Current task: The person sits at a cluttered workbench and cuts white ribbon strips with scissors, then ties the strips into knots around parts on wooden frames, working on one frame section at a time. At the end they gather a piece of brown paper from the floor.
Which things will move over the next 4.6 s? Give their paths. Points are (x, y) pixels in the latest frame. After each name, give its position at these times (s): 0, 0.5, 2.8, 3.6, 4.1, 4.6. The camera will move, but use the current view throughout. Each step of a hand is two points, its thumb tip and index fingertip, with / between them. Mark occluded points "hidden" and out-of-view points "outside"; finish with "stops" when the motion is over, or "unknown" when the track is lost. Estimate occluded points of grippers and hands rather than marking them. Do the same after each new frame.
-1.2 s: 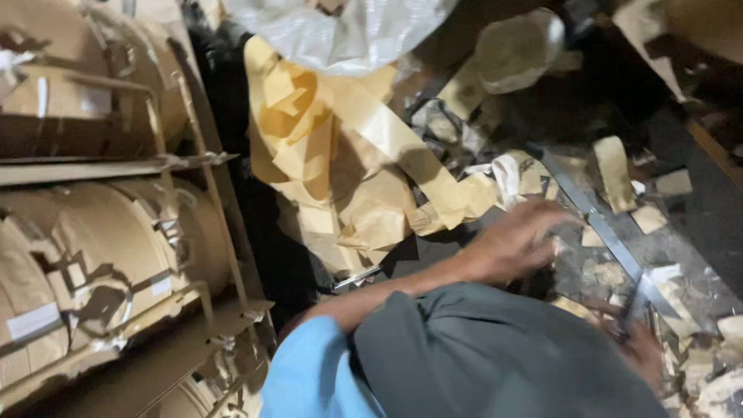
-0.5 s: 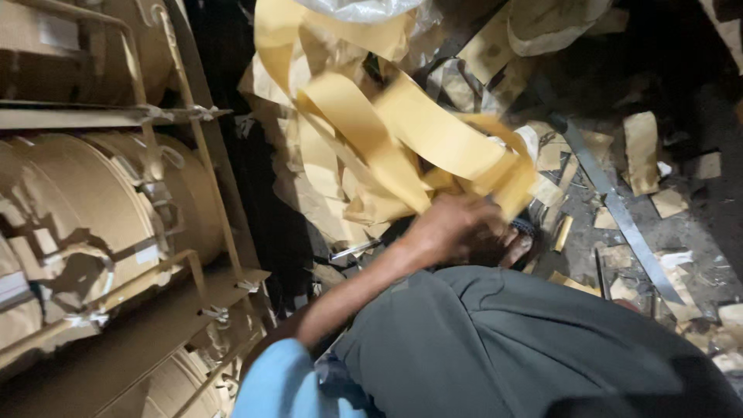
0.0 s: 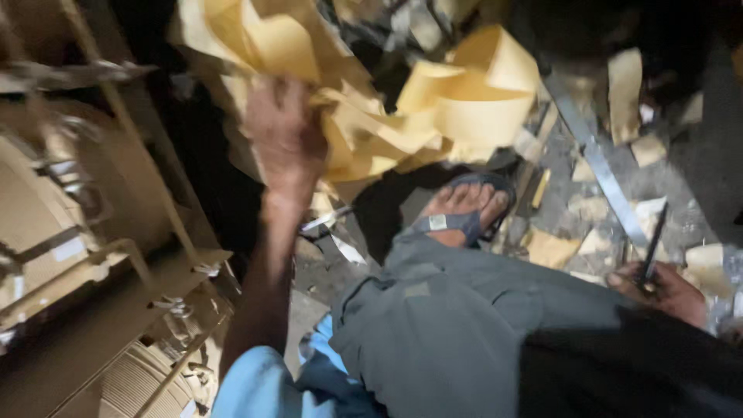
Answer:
yellow-brown paper strips: (371, 104) (350, 118) hidden (540, 220) (559, 246) (531, 262)
translucent plastic glue cup: hidden hidden hidden (579, 252) (640, 268) (536, 343)
thin metal knife: (654, 242) (640, 253) (517, 310) (585, 339) (558, 326) outside
left hand: (322, 104)/(319, 87) (349, 213)/(339, 133) unknown
right hand: (609, 273)/(615, 266) (602, 291)/(604, 278) (504, 311)/(512, 315) (589, 328)/(617, 323) (554, 317)/(589, 314) outside/(654, 413)

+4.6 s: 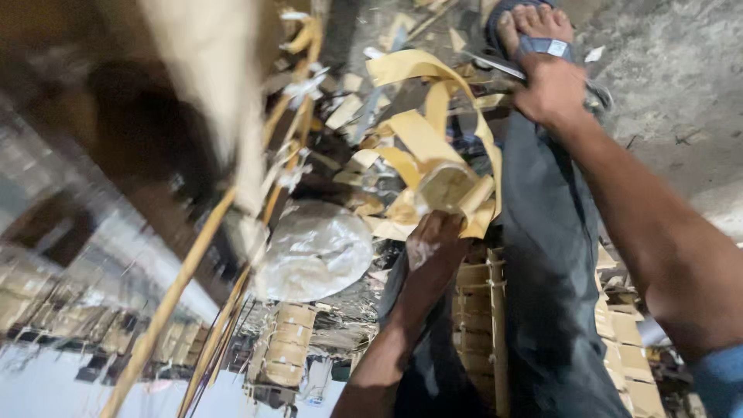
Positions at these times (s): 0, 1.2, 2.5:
yellow-brown paper strips: (432, 145) (348, 392) outside
thin metal knife: (499, 67) outside outside
left hand: (462, 242)/(460, 225) outside/(352, 411) outside
right hand: (480, 66)/(504, 50) outside outside

